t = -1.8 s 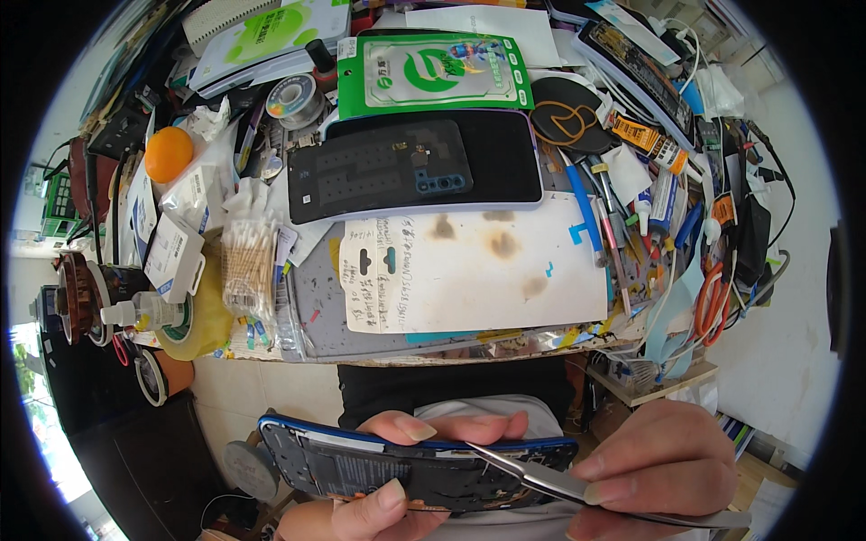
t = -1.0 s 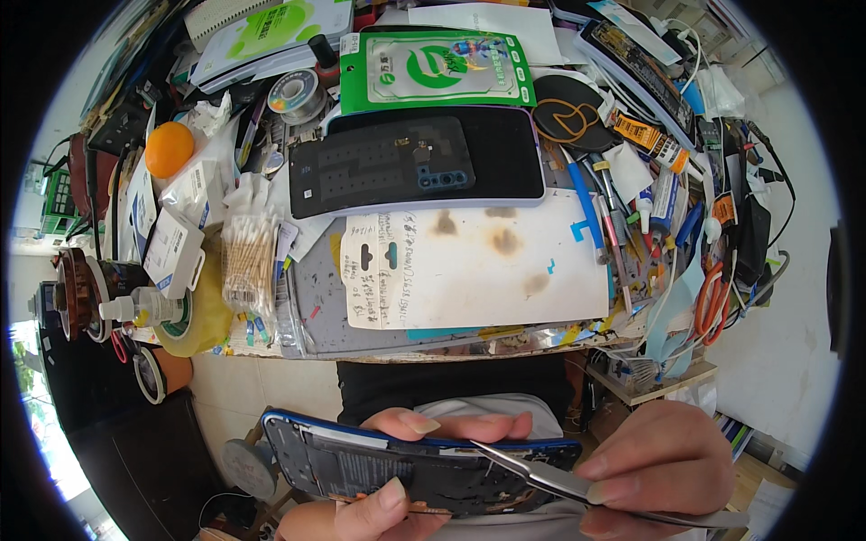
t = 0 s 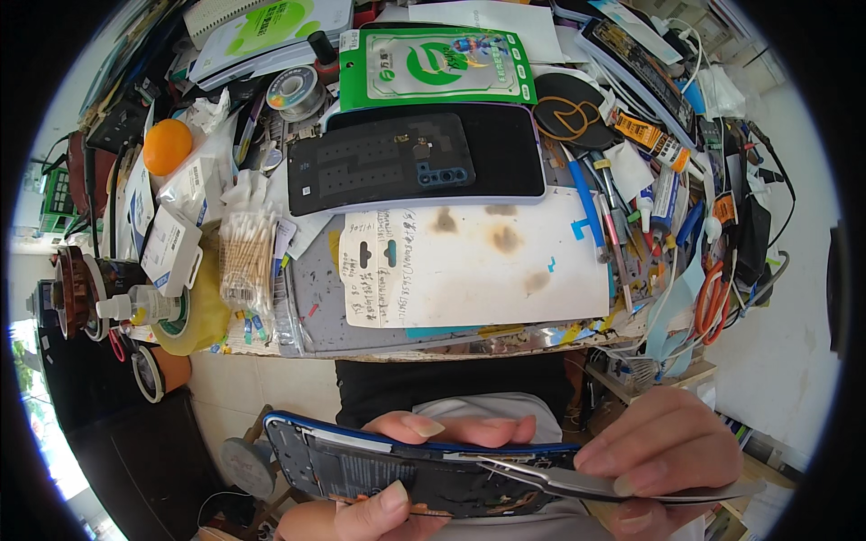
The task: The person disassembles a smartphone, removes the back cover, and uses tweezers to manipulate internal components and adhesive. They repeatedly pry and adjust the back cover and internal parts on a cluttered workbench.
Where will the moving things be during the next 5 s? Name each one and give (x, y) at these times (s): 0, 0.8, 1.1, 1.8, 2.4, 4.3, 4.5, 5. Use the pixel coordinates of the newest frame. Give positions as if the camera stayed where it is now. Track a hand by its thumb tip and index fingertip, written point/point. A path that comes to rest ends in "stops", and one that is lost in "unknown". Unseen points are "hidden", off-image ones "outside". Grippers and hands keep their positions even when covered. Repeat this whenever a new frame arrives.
blue smartphone without back cover: (417, 472) (413, 471) (415, 471) (415, 471) (414, 471) (400, 458) stops
metal tweezers: (609, 490) (604, 489) (606, 485) (603, 487) (602, 479) (573, 478) stops
right hand: (598, 525)/(624, 481) (594, 513)/(618, 473) (595, 499)/(616, 465) (592, 503)/(611, 469) (582, 486)/(603, 457) (550, 480)/(578, 462) stops

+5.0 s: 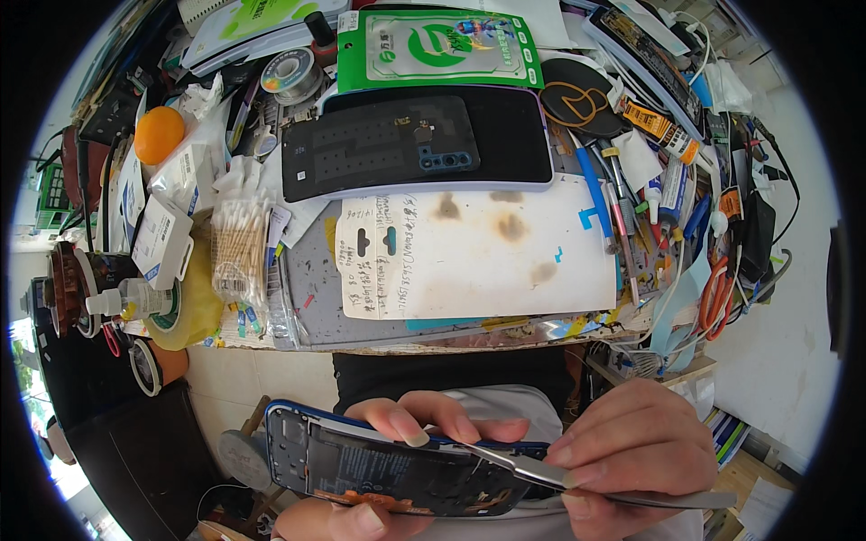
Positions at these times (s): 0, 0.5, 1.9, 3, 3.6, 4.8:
blue smartphone without back cover: (398, 467) (401, 470) (413, 430) (445, 331) (435, 342) (491, 374)
metal tweezers: (582, 486) (598, 494) (659, 446) (548, 475) (540, 481) (618, 370)
left hand: (387, 508)/(402, 399) (378, 540)/(404, 417) (455, 493)/(452, 527) (528, 398)/(427, 238) (526, 413)/(422, 248) (535, 446)/(477, 295)
right hand: (557, 485)/(587, 469) (572, 497)/(594, 477) (624, 456)/(557, 465) (511, 437)/(522, 402) (503, 441)/(511, 407) (551, 430)/(543, 412)

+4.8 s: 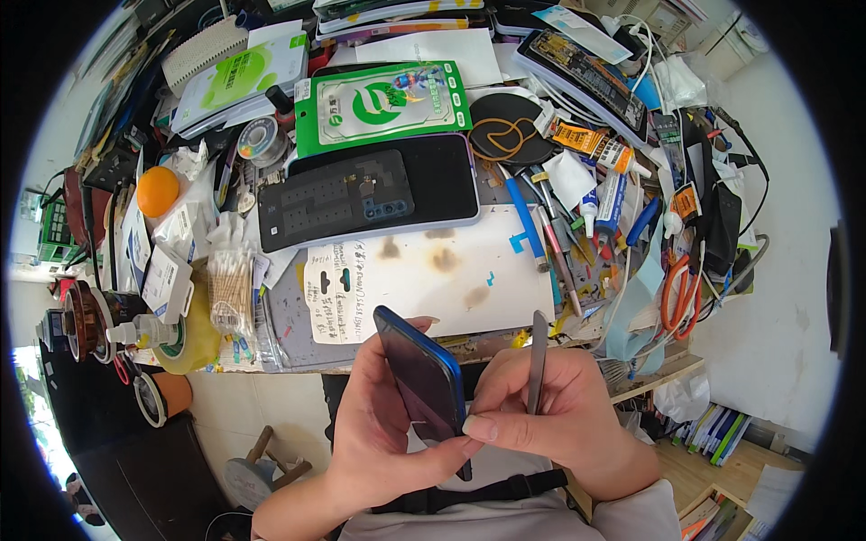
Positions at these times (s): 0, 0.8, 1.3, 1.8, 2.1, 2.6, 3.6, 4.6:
blue smartphone without back cover: (424, 383) (431, 384) (437, 385) (437, 383) (443, 386) stops
metal tweezers: (536, 376) (544, 383) (550, 387) stops
left hand: (473, 445)/(416, 319) (479, 446)/(419, 322) (481, 444)/(418, 321) (484, 447)/(424, 324) (484, 444)/(427, 323) (481, 447)/(428, 326) (487, 441)/(435, 317) (482, 444)/(429, 325)
right hand: (473, 428)/(469, 414) (481, 418)/(476, 415) (484, 419)/(484, 415) stops

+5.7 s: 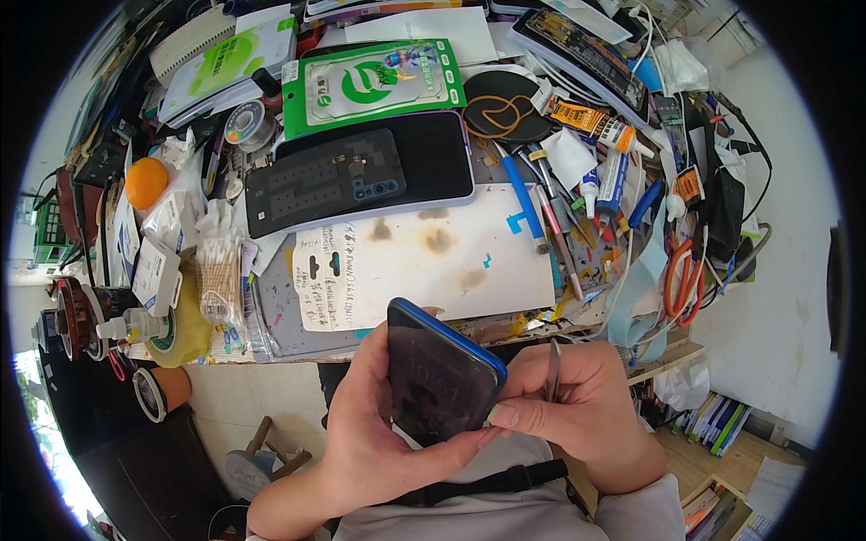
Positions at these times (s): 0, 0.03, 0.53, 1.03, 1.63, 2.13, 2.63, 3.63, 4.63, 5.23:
blue smartphone without back cover: (442, 376) (443, 376) (415, 357) (424, 337) (431, 354) (439, 360) (442, 361) (436, 359) (410, 363) (409, 364)
metal tweezers: (552, 379) (552, 379) (547, 396) (518, 360) (553, 318) (557, 322) (560, 328) (558, 331) (572, 345) (563, 354)
left hand: (484, 437)/(427, 312) (484, 438)/(428, 314) (436, 379)/(406, 300) (307, 332)/(395, 280) (470, 414)/(405, 294) (479, 419)/(406, 303) (472, 408)/(398, 291) (481, 411)/(410, 297) (464, 404)/(403, 303) (462, 413)/(402, 298)
right hand: (492, 411)/(490, 409) (492, 411)/(490, 410) (484, 417)/(479, 382) (476, 365)/(479, 347) (508, 355)/(493, 323) (508, 358)/(498, 338) (507, 366)/(496, 351) (506, 379)/(496, 351) (523, 383)/(516, 363) (519, 397)/(509, 377)

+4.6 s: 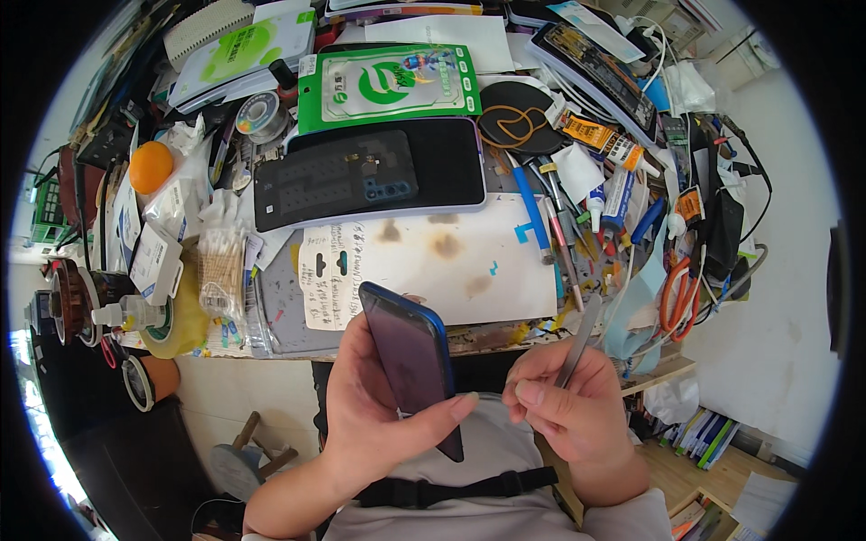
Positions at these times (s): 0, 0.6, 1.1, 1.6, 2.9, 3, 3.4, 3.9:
blue smartphone without back cover: (414, 365) (413, 366) (413, 364) (427, 358) (431, 354) (431, 355) (432, 359) (388, 435)
metal tweezers: (574, 354) (565, 363) (561, 364) (564, 358) (561, 353) (561, 353) (560, 352) (523, 371)
left hand: (466, 408)/(408, 306) (465, 417)/(408, 300) (464, 411)/(407, 308) (478, 403)/(419, 311) (471, 397)/(403, 303) (472, 397)/(403, 301) (477, 408)/(410, 300) (340, 390)/(510, 444)
right hand: (525, 389)/(518, 369) (520, 402)/(511, 383) (520, 404)/(514, 382) (524, 398)/(515, 380) (520, 394)/(511, 374) (521, 394)/(511, 373) (523, 392)/(513, 370) (503, 383)/(460, 361)

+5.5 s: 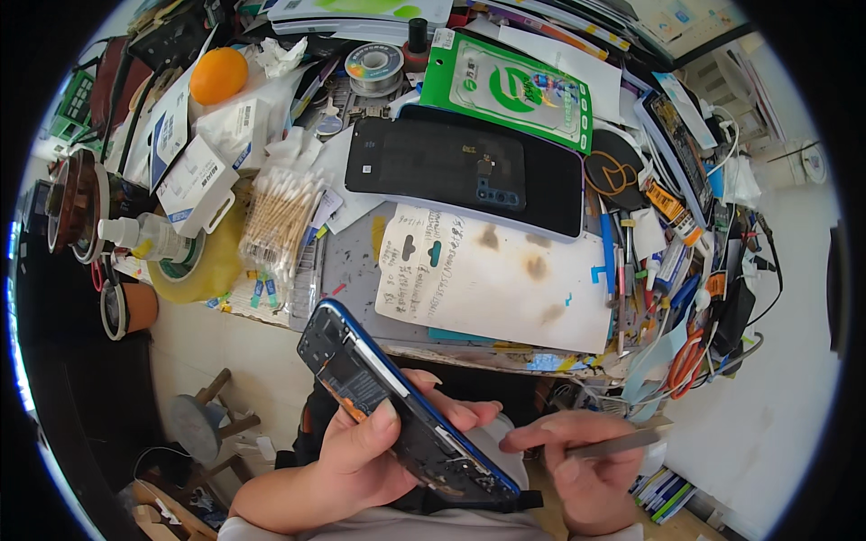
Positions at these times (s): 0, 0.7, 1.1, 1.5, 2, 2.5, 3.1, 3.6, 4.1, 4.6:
blue smartphone without back cover: (399, 410) (391, 421) (395, 470) (392, 496) (453, 484) (459, 488) (468, 493) (467, 491) (472, 487) (473, 484)
metal tweezers: (599, 448) (519, 472) (508, 513) (509, 519) (515, 538) (530, 527) (532, 529) (545, 516) (546, 520) (540, 527)
left hand: (367, 416)/(426, 369) (414, 458)/(449, 417) (442, 498)/(450, 466) (457, 519)/(459, 506) (467, 530)/outside (492, 521)/outside (499, 520)/outside (502, 528)/outside (501, 524)/outside (510, 516)/(531, 539)
right hand: (542, 460)/(527, 416) (493, 457)/(486, 434) (486, 467)/(492, 445) (494, 470)/(496, 453) (505, 484)/(500, 482) (508, 482)/(502, 477) (506, 488)/(503, 477) (515, 490)/(510, 482) (518, 493)/(513, 476) (517, 481)/(516, 466)

